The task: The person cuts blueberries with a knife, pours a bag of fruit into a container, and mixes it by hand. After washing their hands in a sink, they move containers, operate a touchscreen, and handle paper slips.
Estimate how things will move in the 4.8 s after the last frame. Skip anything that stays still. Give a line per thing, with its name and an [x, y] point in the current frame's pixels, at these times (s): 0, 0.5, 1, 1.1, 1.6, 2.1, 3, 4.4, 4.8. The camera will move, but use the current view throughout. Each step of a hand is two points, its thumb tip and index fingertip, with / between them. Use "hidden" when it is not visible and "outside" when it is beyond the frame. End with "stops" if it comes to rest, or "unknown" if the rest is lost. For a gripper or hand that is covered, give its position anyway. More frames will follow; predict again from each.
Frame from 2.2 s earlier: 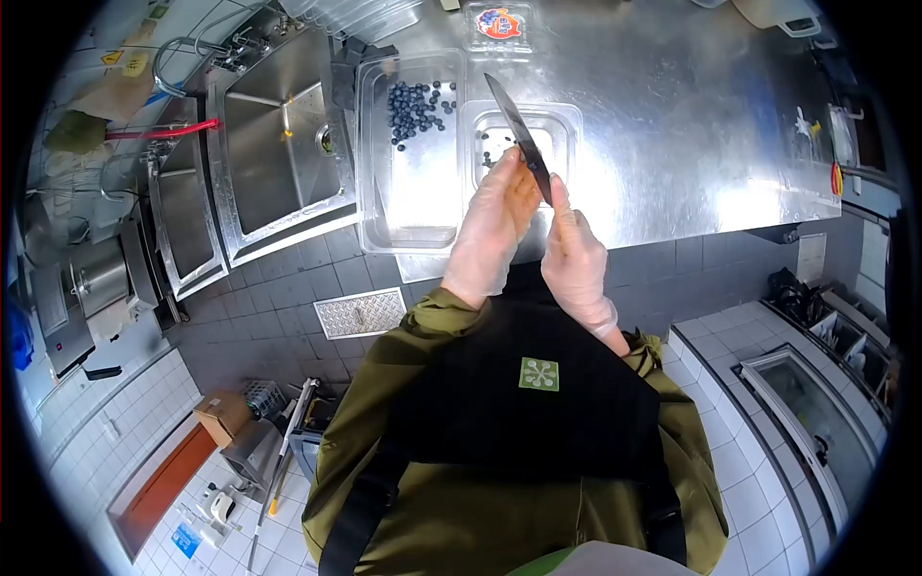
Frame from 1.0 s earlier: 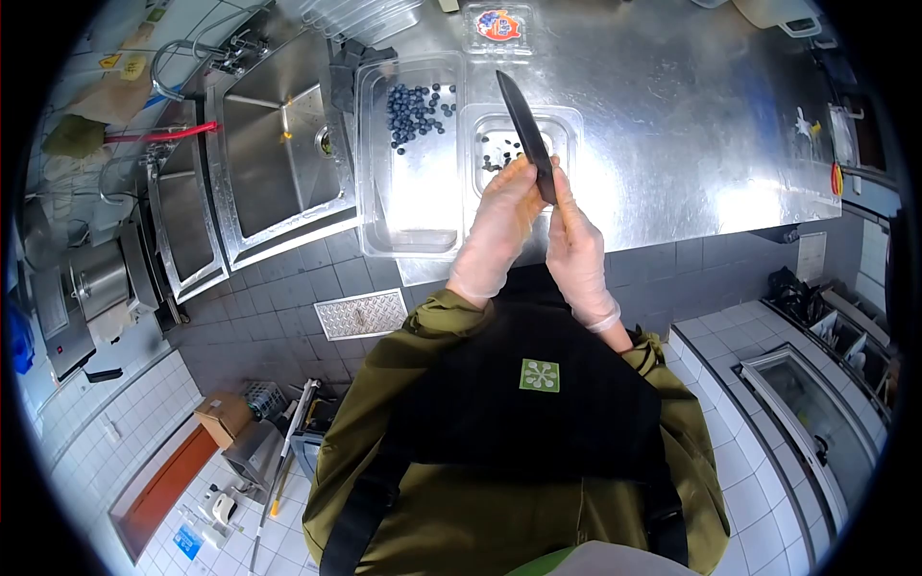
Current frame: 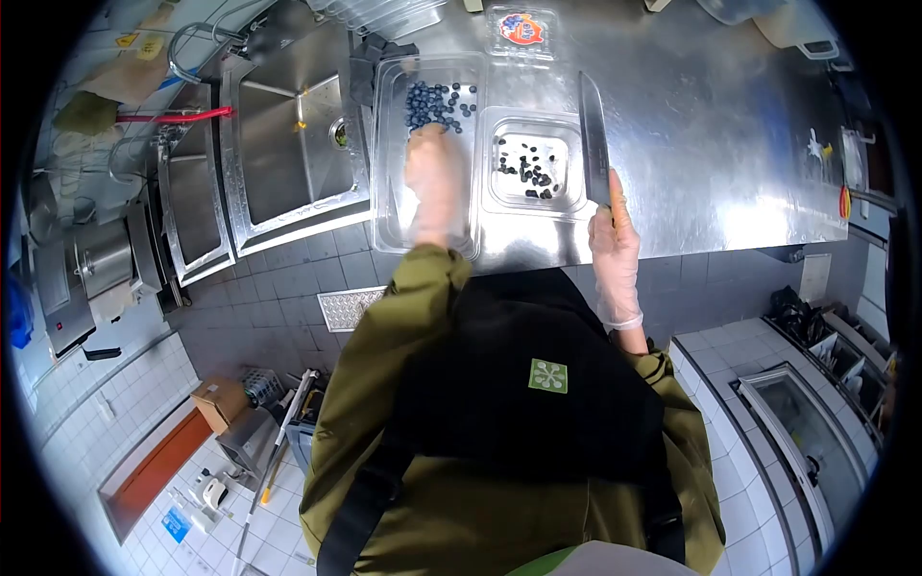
black-handled kitchen knife: [598, 168] [571, 170] [566, 181] [567, 182] [563, 184] [556, 180] [557, 194] [562, 205] [562, 207]
left hand: [448, 136]/[438, 134] [461, 144]/[464, 133] [536, 167]/[554, 154] [537, 167]/[555, 155] [539, 169]/[559, 165] [536, 173]/[550, 168] [535, 172]/[531, 159] [529, 175]/[529, 161] [541, 186]/[544, 179]
right hand: [598, 218]/[614, 175] [582, 227]/[594, 181] [582, 241]/[587, 196] [584, 242]/[589, 196] [585, 246]/[586, 205] [580, 239]/[582, 196] [579, 243]/[573, 193] [589, 251]/[572, 205] [591, 248]/[573, 206]

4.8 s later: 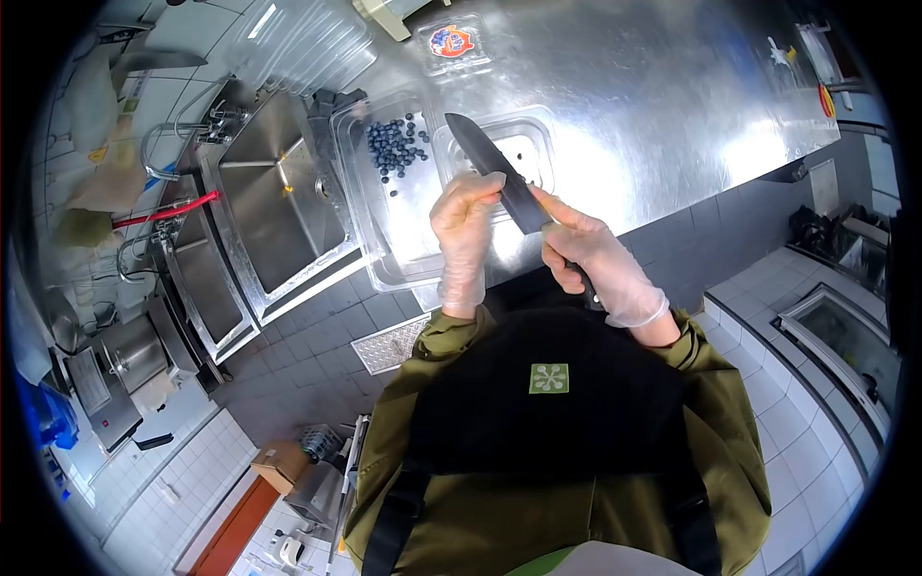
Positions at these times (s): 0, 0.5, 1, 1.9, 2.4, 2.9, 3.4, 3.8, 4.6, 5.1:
black-handled kitchen knife: [521, 206] [521, 182] [539, 161] [509, 186] [510, 186] [510, 181] [513, 175] [516, 171] [515, 174] [521, 170]
blueberry: hidden hidden hidden [482, 181] [493, 180] [504, 180] [509, 178] [518, 181] [507, 177] [501, 174]
left hand: [497, 191]/[497, 184] [506, 176]/[508, 167] [437, 174]/[434, 166] [473, 185]/[479, 170] [480, 181]/[496, 167] [480, 174]/[502, 163] [481, 171]/[496, 160] [498, 177]/[508, 159] [494, 178]/[507, 168] [483, 173]/[501, 157]
right hand: [559, 238]/[535, 201] [548, 202]/[529, 168] [561, 200]/[552, 154] [552, 228]/[533, 189] [555, 232]/[534, 193] [548, 224]/[534, 183] [553, 228]/[539, 186] [553, 225]/[541, 180] [554, 229]/[539, 183] [546, 220]/[540, 170]

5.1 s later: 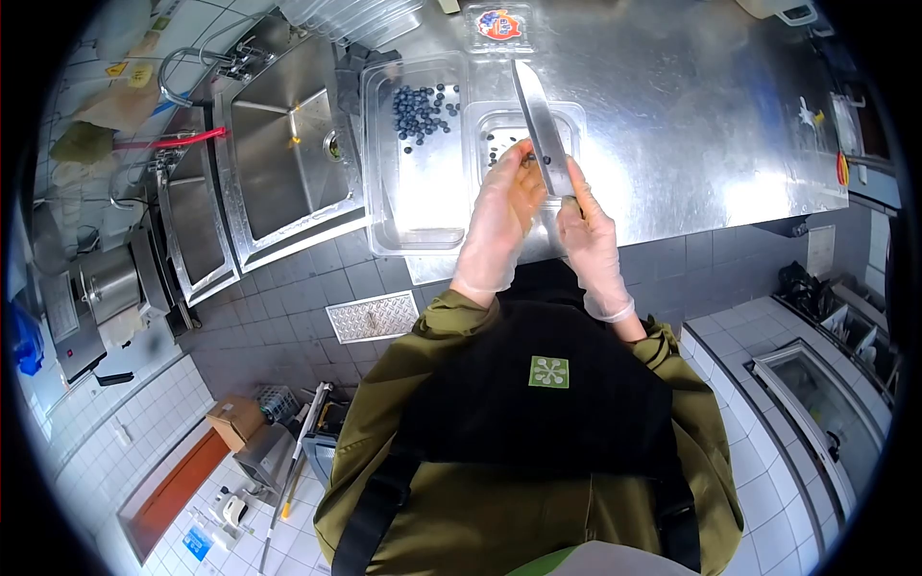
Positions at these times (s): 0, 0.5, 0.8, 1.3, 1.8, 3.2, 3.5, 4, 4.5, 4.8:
black-handled kitchen knife: [552, 158] [586, 154] [597, 152] [596, 136] [611, 122] [560, 172] [434, 205] [430, 168] stops
left hand: [514, 152]/[534, 142] [524, 165]/[522, 152] [523, 155]/[541, 141] [515, 152]/[518, 142] [528, 160]/[547, 156] [361, 182]/[362, 174] [360, 190]/[362, 188] [385, 182]/[391, 179] [387, 192]/[393, 187] [314, 164]/[317, 159]
right hand: [565, 212]/[570, 162] [595, 205]/[603, 158] [600, 194]/[620, 154] [576, 173]/[582, 160] [603, 164]/[611, 152] [562, 207]/[555, 213] [426, 227]/[430, 215] [632, 180]/[633, 179] [618, 173]/[617, 174] [555, 138]/[556, 127]

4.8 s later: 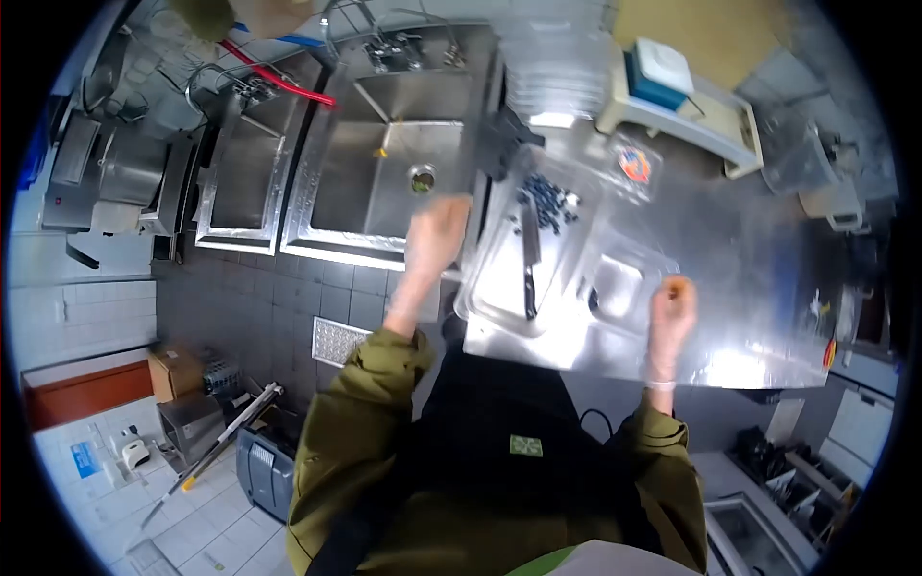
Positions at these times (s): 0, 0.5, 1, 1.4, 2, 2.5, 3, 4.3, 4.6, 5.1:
clear square plastic container: hidden hidden hidden hidden [549, 47] [561, 51] [525, 17] [354, 56] [677, 197] [766, 327]
left hand: [462, 207]/[463, 203] [449, 58]/[451, 59] [445, 58]/[449, 60] [455, 63]/[456, 66] [488, 6]/[478, 15] [511, 19]/[510, 28] outside [200, 146]/[221, 138] [255, 184]/[280, 172] [696, 433]/[689, 434]
right hand: [661, 290]/[665, 281] [380, 118]/[379, 119] [383, 77]/[383, 80] [390, 129]/[392, 121] [524, 227]/[526, 225] [613, 94]/[625, 92] [609, 38]/[608, 53] [374, 115]/[385, 118] [690, 283]/[691, 285] [732, 379]/[732, 373]

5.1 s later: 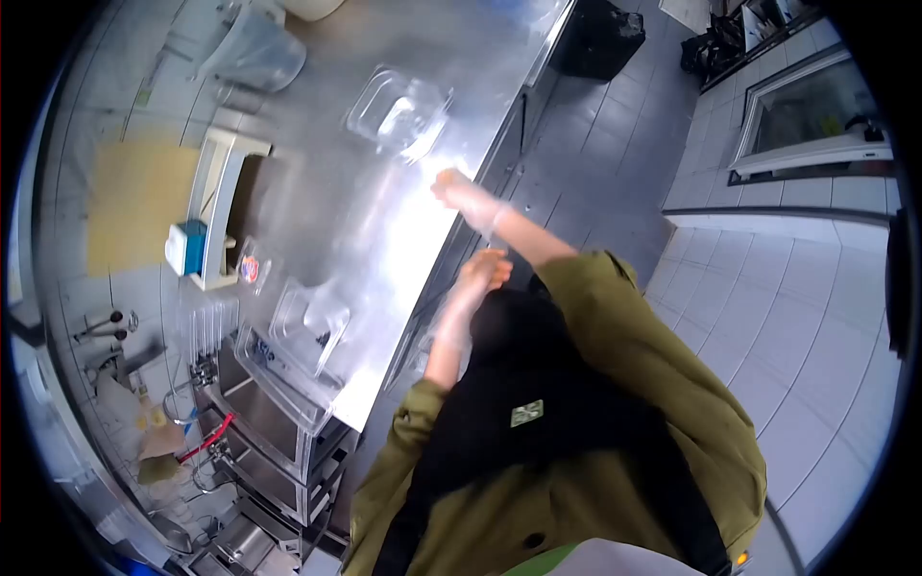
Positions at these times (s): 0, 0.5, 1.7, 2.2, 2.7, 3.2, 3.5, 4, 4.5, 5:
white printed fruit bag: hidden hidden [422, 181] [414, 177] [461, 199] [563, 255] [557, 236] [531, 82] [444, 71] [409, 114]
stainless steel fridge door: [461, 245] [493, 161] [540, 348] [507, 330] [507, 330] [507, 330] [498, 332] [517, 265] hidden hidden
labeled bag of brown food: hidden hidden [437, 165] [422, 141] [420, 170] hidden hidden hidden hidden hidden
left hand: [492, 253]/[502, 255] [515, 104]/[500, 112] [574, 394]/[570, 406] [413, 178]/[414, 181] [478, 202]/[468, 203] [578, 288]/[579, 276] [545, 389]/[538, 416] [590, 233]/[592, 249] [486, 88]/[457, 105] [387, 128]/[423, 138]
right hand: [434, 188]/[432, 182] [641, 62]/[635, 67] [422, 175]/[416, 160] [422, 135]/[414, 134] [427, 172]/[417, 166] [552, 230]/[531, 239] [545, 195]/[541, 201] [517, 42]/[505, 53] [463, 36]/[442, 52] [431, 89]/[434, 122]

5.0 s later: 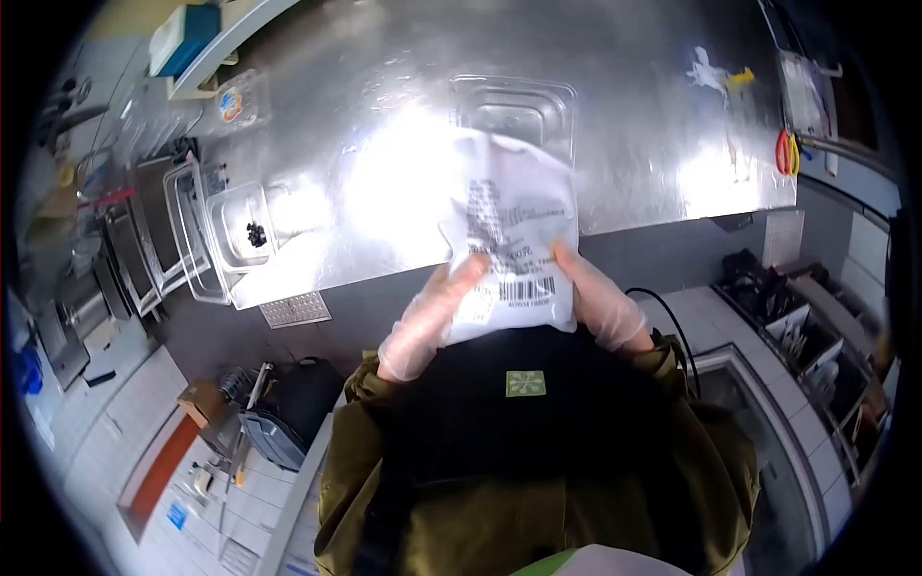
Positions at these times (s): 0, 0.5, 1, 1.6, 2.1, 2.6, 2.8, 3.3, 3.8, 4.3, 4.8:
white printed fruit bag: [511, 233] [519, 219] [518, 226] [532, 225] [524, 221] [522, 215] [521, 215] [503, 254] [404, 255] [404, 264] [389, 235]
left hand: [478, 253]/[496, 245] [478, 234]/[482, 241] [473, 266]/[476, 258] [503, 258]/[489, 222] [458, 203]/[474, 199] [446, 211]/[475, 199] [443, 218]/[472, 205] [429, 257]/[457, 245] [347, 263]/[360, 251] [350, 274]/[351, 248] [340, 247]/[354, 234]
right hand: [557, 239]/[521, 243] [574, 215]/[537, 219] [581, 231]/[558, 246] [564, 249]/[550, 246] [574, 248]/[562, 252] [589, 211]/[564, 223] [587, 212]/[561, 225] [551, 263]/[543, 237] [477, 253]/[458, 220] [468, 257]/[446, 218] [504, 175]/[485, 117]

